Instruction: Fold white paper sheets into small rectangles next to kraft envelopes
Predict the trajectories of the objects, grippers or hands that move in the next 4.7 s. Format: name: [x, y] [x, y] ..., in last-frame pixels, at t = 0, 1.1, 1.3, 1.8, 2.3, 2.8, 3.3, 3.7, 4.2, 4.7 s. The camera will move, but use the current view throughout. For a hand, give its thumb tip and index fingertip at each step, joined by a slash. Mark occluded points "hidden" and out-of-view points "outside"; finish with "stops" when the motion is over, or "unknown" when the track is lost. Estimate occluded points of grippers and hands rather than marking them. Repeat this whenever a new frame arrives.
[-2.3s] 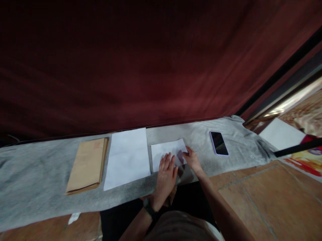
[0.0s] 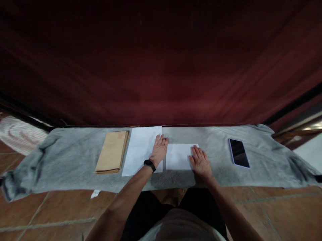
left hand: [164, 146]/[168, 140] [181, 166]/[181, 155] [180, 167]/[180, 156] [176, 163]/[174, 152] [179, 157]/[175, 147] [175, 158]/[174, 148] [182, 158]/[180, 148] [182, 161]/[180, 150] [176, 167]/[178, 156] [182, 167]/[182, 156]
right hand: [191, 158]/[192, 148] [191, 157]/[192, 148] [187, 157]/[188, 148] [189, 160]/[191, 150] [192, 159]/[195, 150] [179, 154]/[178, 146] [190, 153]/[192, 144] [190, 153]/[192, 144] [179, 167]/[179, 157] [189, 169]/[191, 158]

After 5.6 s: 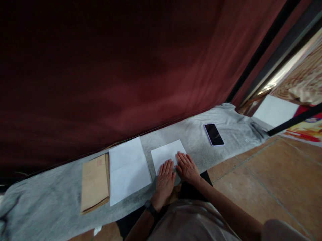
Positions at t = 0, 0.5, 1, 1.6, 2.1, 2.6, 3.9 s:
left hand: [174, 173]/[174, 162] [167, 153]/[165, 145] [158, 170]/[155, 160] [156, 161]/[159, 156] [162, 164]/[157, 155] [160, 166]/[151, 154] [172, 172]/[169, 161]
right hand: [178, 166]/[176, 156] [177, 167]/[176, 155] [170, 170]/[168, 159] [171, 160]/[167, 153] [178, 164]/[174, 168] [173, 161]/[171, 152] [173, 161]/[171, 153]

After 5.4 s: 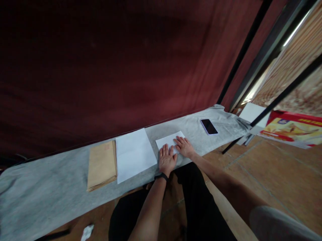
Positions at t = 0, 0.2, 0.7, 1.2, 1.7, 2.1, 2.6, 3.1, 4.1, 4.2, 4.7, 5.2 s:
folded white paper sheet: [172, 144] [172, 144] [172, 144] [172, 144] [172, 144] [172, 144] [172, 144] [172, 144] [172, 144] [173, 144] [176, 134] [167, 134]
left hand: [175, 156]/[172, 147] [175, 155]/[172, 147] [176, 156]/[172, 148] [171, 148]/[170, 142] [168, 146]/[166, 139] [174, 147]/[172, 140] [169, 148]/[165, 141] [169, 151]/[164, 144] [178, 152]/[172, 144] [179, 153]/[173, 143] [175, 144]/[172, 135] [170, 137]/[172, 138]
right hand: [176, 147]/[174, 141] [176, 147]/[174, 141] [176, 147]/[174, 141] [173, 143]/[170, 140] [173, 142]/[172, 137] [174, 142]/[173, 136] [175, 142]/[173, 136] [176, 142]/[174, 136] [183, 139]/[183, 134] [184, 139]/[183, 137] [184, 128]/[181, 131] unknown

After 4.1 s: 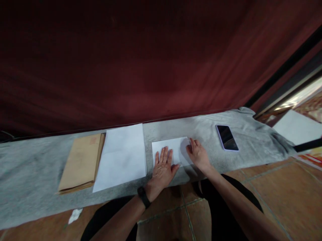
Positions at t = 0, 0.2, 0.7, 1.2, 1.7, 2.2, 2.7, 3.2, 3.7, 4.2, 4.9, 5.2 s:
folded white paper sheet: [172, 153] [172, 152] [178, 143] [166, 139] [170, 148] stops
left hand: [177, 165]/[172, 151] [178, 166]/[173, 151] [174, 156]/[173, 141] [168, 146]/[172, 145] [180, 162]/[179, 153] [172, 155]/[170, 144] [166, 151]/[167, 142] [166, 151]/[164, 141] [170, 149]/[168, 139] [167, 147]/[165, 138] [172, 150]/[172, 143] [170, 146]/[169, 137]
right hand: [188, 147]/[189, 140] [188, 147]/[188, 144] [191, 136]/[186, 138] unknown

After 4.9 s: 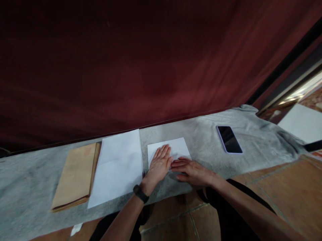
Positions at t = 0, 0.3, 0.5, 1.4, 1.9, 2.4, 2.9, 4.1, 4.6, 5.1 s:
left hand: [171, 157]/[171, 148] [168, 152]/[167, 142] [168, 153]/[167, 143] [162, 158]/[155, 148] [168, 161]/[167, 149] [164, 157]/[158, 148] [168, 153]/[164, 143] [163, 155]/[154, 145] [167, 160]/[162, 150] [174, 156]/[170, 146]
right hand: [176, 178]/[168, 172] [176, 164]/[170, 164] [175, 157]/[171, 148] [181, 152]/[184, 141] [167, 161]/[166, 149] [175, 153]/[176, 142] [176, 153]/[176, 143] [186, 145]/[189, 136] [175, 159]/[174, 147] [178, 156]/[175, 146]

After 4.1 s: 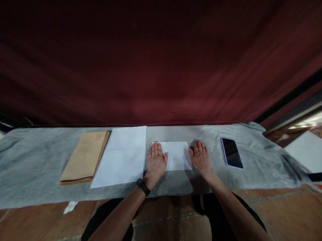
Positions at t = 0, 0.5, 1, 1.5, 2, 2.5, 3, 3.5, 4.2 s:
left hand: [165, 154]/[159, 144] [169, 160]/[165, 149] [176, 157]/[174, 148] [175, 158]/[173, 147] [184, 180]/[178, 163] [186, 187]/[177, 168] [175, 170]/[168, 156] [168, 161]/[161, 149] [175, 164]/[174, 152]
right hand: [189, 150]/[193, 141] [177, 160]/[177, 149] [179, 158]/[179, 149] [180, 159]/[179, 149] [181, 160]/[179, 149] [173, 165]/[168, 155] [173, 162]/[170, 152] [177, 158]/[175, 148] [176, 159]/[173, 149]

